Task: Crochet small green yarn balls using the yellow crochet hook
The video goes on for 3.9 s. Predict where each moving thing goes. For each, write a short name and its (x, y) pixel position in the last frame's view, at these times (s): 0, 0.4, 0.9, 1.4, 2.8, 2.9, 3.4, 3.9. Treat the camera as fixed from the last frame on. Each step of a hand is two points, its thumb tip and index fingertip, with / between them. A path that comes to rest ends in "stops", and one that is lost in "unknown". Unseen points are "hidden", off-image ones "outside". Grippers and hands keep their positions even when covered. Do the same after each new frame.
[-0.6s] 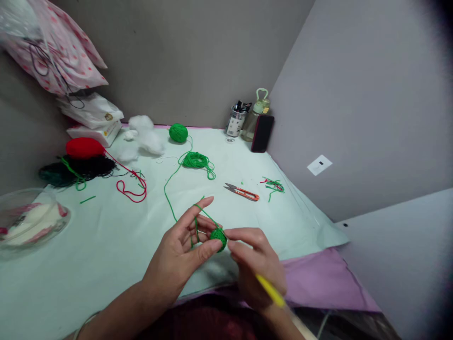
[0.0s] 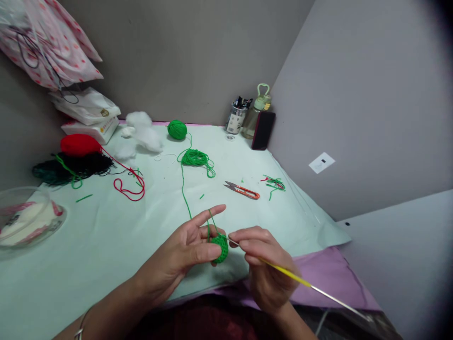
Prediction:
yellow crochet hook: (285, 271) (269, 229) (273, 229) (271, 244) (274, 244) (277, 255) (243, 300) hidden
small green crocheted ball: (219, 248) (215, 249) (212, 251) (222, 247) (211, 242) (211, 242) (215, 241) (221, 247)
left hand: (226, 244)/(225, 206) (221, 251)/(226, 212) (217, 238)/(231, 221) (230, 251)/(225, 207) (227, 251)/(216, 204) (226, 251)/(217, 206) (227, 239)/(213, 206) (226, 239)/(226, 213)
right hand: (248, 253)/(239, 247) (253, 231)/(244, 234) (257, 229)/(248, 233) (243, 240)/(236, 237) (248, 242)/(240, 242) (244, 249)/(235, 248) (228, 263)/(214, 268) unknown

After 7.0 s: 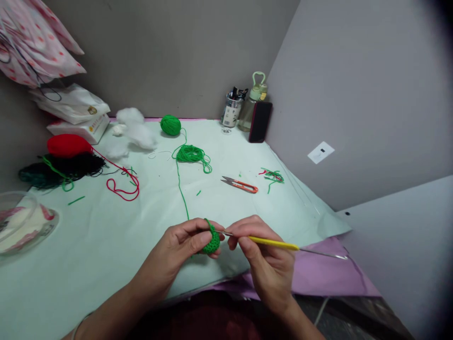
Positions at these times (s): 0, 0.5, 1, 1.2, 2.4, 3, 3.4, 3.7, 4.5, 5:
yellow crochet hook: (272, 243) (272, 243) (271, 244) (270, 244) (265, 262) (271, 296) (267, 241) (265, 271) (238, 277) (262, 240)
small green crocheted ball: (211, 242) (209, 241) (209, 241) (208, 242) (213, 245) (213, 254) (215, 245) (213, 239) stops
left hand: (216, 231)/(226, 230) (213, 227)/(226, 228) (213, 228)/(226, 226) (213, 228)/(226, 226) (220, 244)/(218, 210) (218, 238)/(230, 215) (221, 234)/(215, 201) (212, 226)/(218, 206) (215, 223)/(216, 201) (220, 228)/(217, 199)
right hand: (238, 238)/(231, 236) (239, 238)/(231, 236) (236, 239)/(228, 237) (236, 239)/(228, 238) (229, 241)/(216, 240) (230, 253)/(218, 245) (230, 235)/(221, 232) (231, 240)/(220, 235) (222, 238)/(206, 233) (229, 230)/(219, 228)

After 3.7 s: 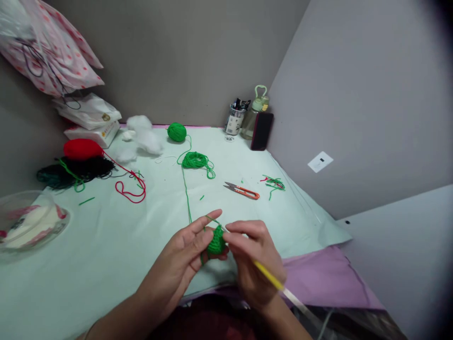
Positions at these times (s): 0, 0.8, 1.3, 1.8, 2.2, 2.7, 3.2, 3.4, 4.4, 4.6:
yellow crochet hook: (266, 272) (240, 277) (263, 243) (258, 259) (266, 231) (272, 232) (277, 229) (256, 233) (238, 206) (225, 196)
small green crocheted ball: (217, 241) (215, 242) (216, 244) (218, 246) (215, 250) (207, 245) (211, 253) (214, 256) (198, 227) (193, 213)
left hand: (217, 228)/(222, 210) (220, 225)/(220, 205) (224, 230)/(221, 203) (226, 231)/(219, 201) (224, 231)/(223, 206) (219, 224)/(222, 211) (221, 230)/(222, 211) (226, 234)/(220, 205) (210, 207)/(214, 198) (199, 195)/(204, 187)
right hand: (234, 243)/(224, 236) (225, 240)/(211, 234) (232, 233)/(223, 230) (231, 236)/(220, 233) (242, 226)/(234, 229) (240, 227)/(231, 226) (250, 226)/(241, 228) (230, 226)/(223, 227) (221, 210)/(216, 201) (236, 194)/(231, 187)

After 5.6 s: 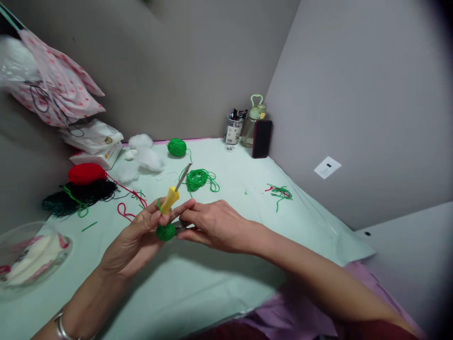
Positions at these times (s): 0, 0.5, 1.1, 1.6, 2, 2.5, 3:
yellow crochet hook: (170, 199) (199, 190) (230, 174) (202, 200) (202, 189) (213, 173) (215, 175)
small green crocheted ball: (166, 231) (177, 213) (175, 221) (174, 214) (180, 209) (186, 203) (183, 203)
orange thread snips: (188, 226) (200, 231) (217, 233) stops
left hand: (162, 211)/(167, 204) (180, 195)/(185, 193) (193, 205)/(188, 206) (189, 208)/(190, 210) unknown
right hand: (178, 238)/(185, 225) (193, 238)/(192, 223) (222, 171)/(210, 167) (190, 201)/(201, 214) (190, 189)/(201, 210) (207, 170)/(210, 187) (210, 174)/(211, 188)

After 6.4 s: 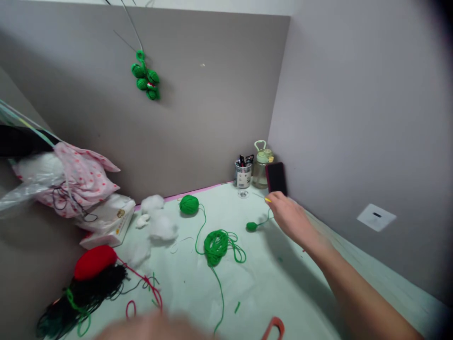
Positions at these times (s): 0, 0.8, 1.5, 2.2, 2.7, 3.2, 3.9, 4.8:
yellow crochet hook: (269, 201) (261, 199) (260, 221) (245, 216) (287, 177) (280, 183) (243, 198) (238, 208)
small green crocheted ball: (251, 227) (242, 241) (245, 241) (228, 223) (196, 203) (206, 210) (213, 221) (216, 219)
right hand: (266, 201)/(264, 206) (251, 200)/(252, 205) (254, 226)/(252, 225) (233, 222)/(235, 238) (268, 172)/(259, 174) (263, 176)/(255, 183) (230, 196)/(230, 209) (220, 215)/(220, 214)

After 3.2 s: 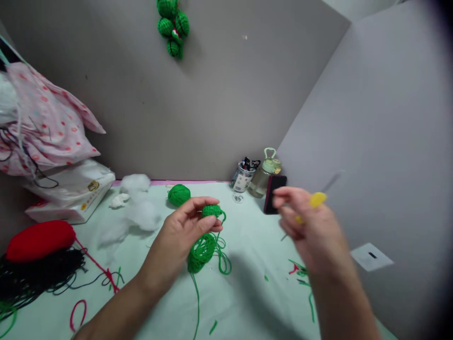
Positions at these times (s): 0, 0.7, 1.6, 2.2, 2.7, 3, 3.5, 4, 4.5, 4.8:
yellow crochet hook: (313, 204) (263, 210) (254, 220) (256, 214) (259, 214) (259, 214) (245, 234) (235, 235) (239, 235) (240, 232)
small green crocheted ball: (212, 212) (219, 229) (223, 228) (227, 226) (230, 234) (237, 242) (221, 238) (225, 237) (223, 234) (224, 230)
left hand: (219, 212)/(216, 202) (235, 228)/(222, 225) (230, 222)/(226, 221) (226, 222)/(225, 215) (237, 235)/(238, 225) (237, 233)/(244, 229) (230, 225)/(226, 226) (229, 234)/(229, 219) (228, 230)/(229, 218) (231, 231)/(232, 229)
right hand: (293, 189)/(276, 194) (248, 203)/(240, 218) (230, 223)/(227, 221) (238, 213)/(241, 223) (240, 213)/(244, 224) (240, 213)/(243, 223) (222, 252)/(214, 222) (225, 243)/(211, 227) (220, 245)/(214, 225) (223, 240)/(215, 221)

